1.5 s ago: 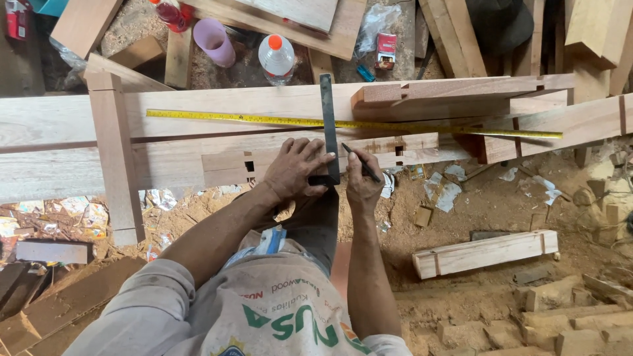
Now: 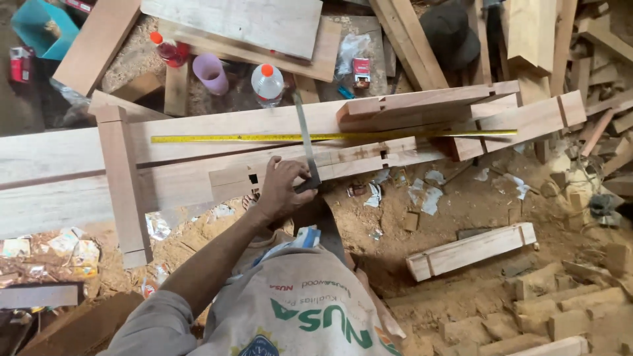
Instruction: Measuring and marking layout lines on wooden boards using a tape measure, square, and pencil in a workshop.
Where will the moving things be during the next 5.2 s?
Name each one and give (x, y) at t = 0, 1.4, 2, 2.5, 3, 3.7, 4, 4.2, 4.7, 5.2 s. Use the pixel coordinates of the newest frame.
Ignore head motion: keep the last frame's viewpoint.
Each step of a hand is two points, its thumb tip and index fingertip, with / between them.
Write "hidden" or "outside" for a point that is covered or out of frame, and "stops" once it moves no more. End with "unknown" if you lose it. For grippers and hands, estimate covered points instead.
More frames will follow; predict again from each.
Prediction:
metal try square: (308, 148) (184, 164) (166, 152) stops
black pencil: hidden (372, 232) hidden hidden (376, 273) (349, 222) (333, 193) (341, 196) (329, 189) (330, 190)
narrow wooden rail with grooved ends: (123, 186) (123, 186) (123, 186) hidden hidden (272, 150) (322, 169) (329, 183) (317, 181) (316, 179)
left hand: (312, 192)/(305, 177) (212, 201)/(195, 186) (225, 244)/(207, 242) (227, 194)/(210, 181) unknown
right hand: (345, 265)/(352, 269) (365, 235)/(364, 239) (349, 213)/(355, 218) (390, 210)/(389, 216) (365, 271)/(363, 277) (243, 210)/(260, 190) (316, 195)/(324, 179) (334, 199)/(334, 191) (316, 191)/(319, 183) (317, 190)/(319, 183)

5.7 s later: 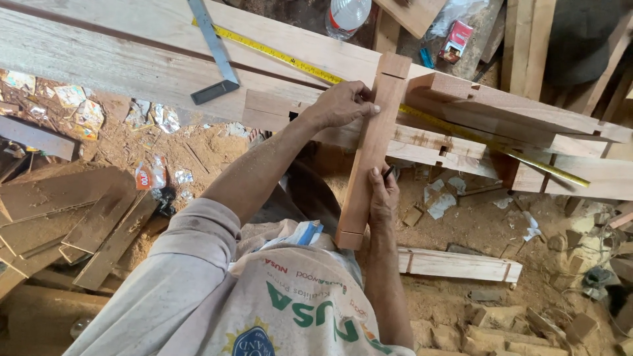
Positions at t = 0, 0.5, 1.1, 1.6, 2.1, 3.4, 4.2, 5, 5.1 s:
black pencil: (388, 173) (389, 175) (398, 180) (387, 173) (393, 173) hidden (340, 244) (363, 247) (362, 246)
narrow wooden rail with grooved ends: (373, 151) (374, 152) (361, 153) (351, 147) (353, 137) hidden (329, 228) (350, 232) (348, 230)
left hand: (375, 112)/(371, 101) (378, 115)/(372, 103) (388, 116)/(382, 102) (382, 110)/(376, 98) (376, 102)/(367, 94) (382, 119)/(376, 94) (364, 122)/(361, 100) (347, 96)/(339, 78) (346, 96)/(337, 79)
right hand: (376, 169)/(379, 162) (376, 169)/(379, 163) (383, 173)/(390, 161) (374, 170)/(381, 157) (381, 170)/(377, 174) (261, 245)/(251, 251) (337, 234)/(329, 239) (364, 238)/(352, 240) (361, 238)/(350, 239)

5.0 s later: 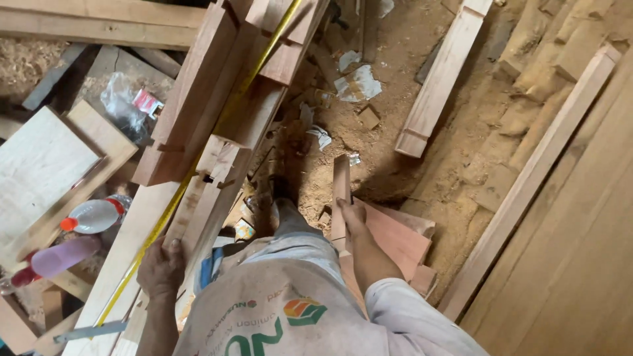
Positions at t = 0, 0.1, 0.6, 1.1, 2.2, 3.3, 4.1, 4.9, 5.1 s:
black pencil: (352, 201) (349, 203) (370, 207) (429, 152) (346, 142) (224, 157) (229, 163) (225, 123) (213, 127)
narrow wooden rail with grooved ends: (341, 203) (338, 207) (358, 213) (424, 127) (417, 118) stops
left hand: (173, 242)/(164, 240) (173, 243)/(163, 243) (170, 248)/(160, 252) (167, 250)/(158, 253) (179, 238)/(159, 238) (260, 310)/(267, 309) (181, 306)/(185, 292) (186, 281)/(184, 283) (186, 296)/(182, 301)
right hand: (340, 202)/(344, 209) (337, 206)/(342, 213) (360, 208)/(364, 209) (413, 158)/(427, 157) (338, 145)/(339, 149) (220, 168)/(219, 152) (225, 168)/(227, 157) (218, 138)/(220, 132) (208, 143)/(210, 137)

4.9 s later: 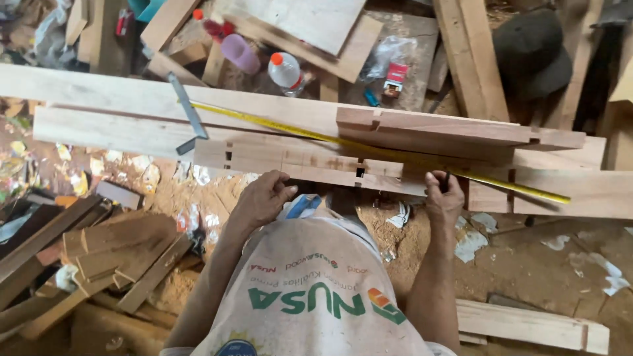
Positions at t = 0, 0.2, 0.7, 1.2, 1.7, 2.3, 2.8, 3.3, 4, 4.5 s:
black pencil: (446, 181) (439, 169) (416, 174) (410, 181) (399, 172) (404, 182) (409, 191) (420, 200) (428, 197) (421, 197)
pale notched wooden board: (299, 158) (299, 158) (299, 158) (299, 158) (279, 154) (287, 148) (186, 142) (135, 143) (128, 130) (143, 124)
left hand: (295, 190)/(286, 182) (275, 187)/(265, 179) (266, 171)/(254, 159) (250, 158)/(238, 147) (275, 160)/(268, 148) (285, 158)/(276, 138) (185, 154)/(165, 148) (141, 154)/(123, 163) (138, 147)/(118, 145) (273, 126)/(259, 99)
right hand: (429, 176)/(434, 175) (421, 168)/(426, 167) (401, 173)/(405, 170) (392, 179)/(400, 177) (381, 171)/(394, 168) (386, 177)/(397, 178) (396, 186)/(401, 186) (408, 190)/(412, 193) (416, 190)/(419, 189) (404, 185)/(412, 188)

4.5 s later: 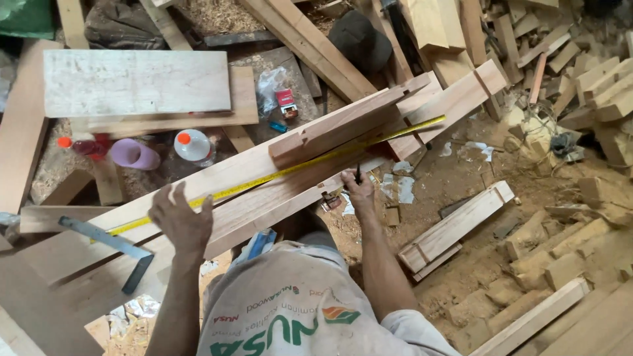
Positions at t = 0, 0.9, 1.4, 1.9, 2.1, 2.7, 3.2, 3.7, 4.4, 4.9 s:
black pencil: (358, 174) (422, 194) (421, 181) (397, 151) (327, 162) (218, 271) (303, 127) (369, 150) (362, 156) (362, 155)
reddish notched wooden board: (351, 124) (344, 127) (358, 107) (290, 100) (221, 113) (94, 253) (190, 244) (260, 199) (269, 207) (264, 208)
left hand: (208, 199)/(182, 183) (336, 140)/(328, 124) (351, 123)/(337, 113) (273, 123)/(274, 131) (220, 148)/(223, 149) (136, 282)/(140, 266) (207, 257)/(168, 264) (264, 207)/(245, 193) (210, 221)/(194, 221) (178, 255)/(162, 263)
right hand: (342, 173)/(348, 173) (410, 192)/(411, 194) (409, 180)/(409, 182) (383, 152)/(382, 150) (315, 171)/(311, 163) (224, 289)/(217, 274) (289, 135)/(295, 125) (360, 149)/(361, 148) (349, 159)/(357, 163) (352, 160)/(360, 163)

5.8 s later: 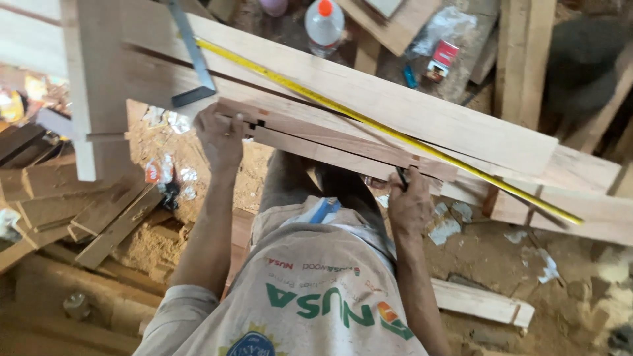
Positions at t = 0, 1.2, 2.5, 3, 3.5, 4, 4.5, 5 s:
black pencil: (403, 179) (457, 171) (451, 175) (429, 182) (400, 176) (455, 176) (405, 174) (407, 169)
left hand: (242, 114)/(219, 106) (239, 113)/(217, 104) (232, 112)/(212, 100) (227, 107)/(214, 99) (232, 105)/(215, 97) (270, 120)/(261, 116) stops
right hand: (394, 177)/(409, 170) (439, 169)/(447, 177) (431, 173)/(437, 178) (419, 177)/(428, 172) (391, 177)/(399, 173) (439, 177)/(452, 177) (392, 175)/(400, 169) (390, 174)/(398, 171)

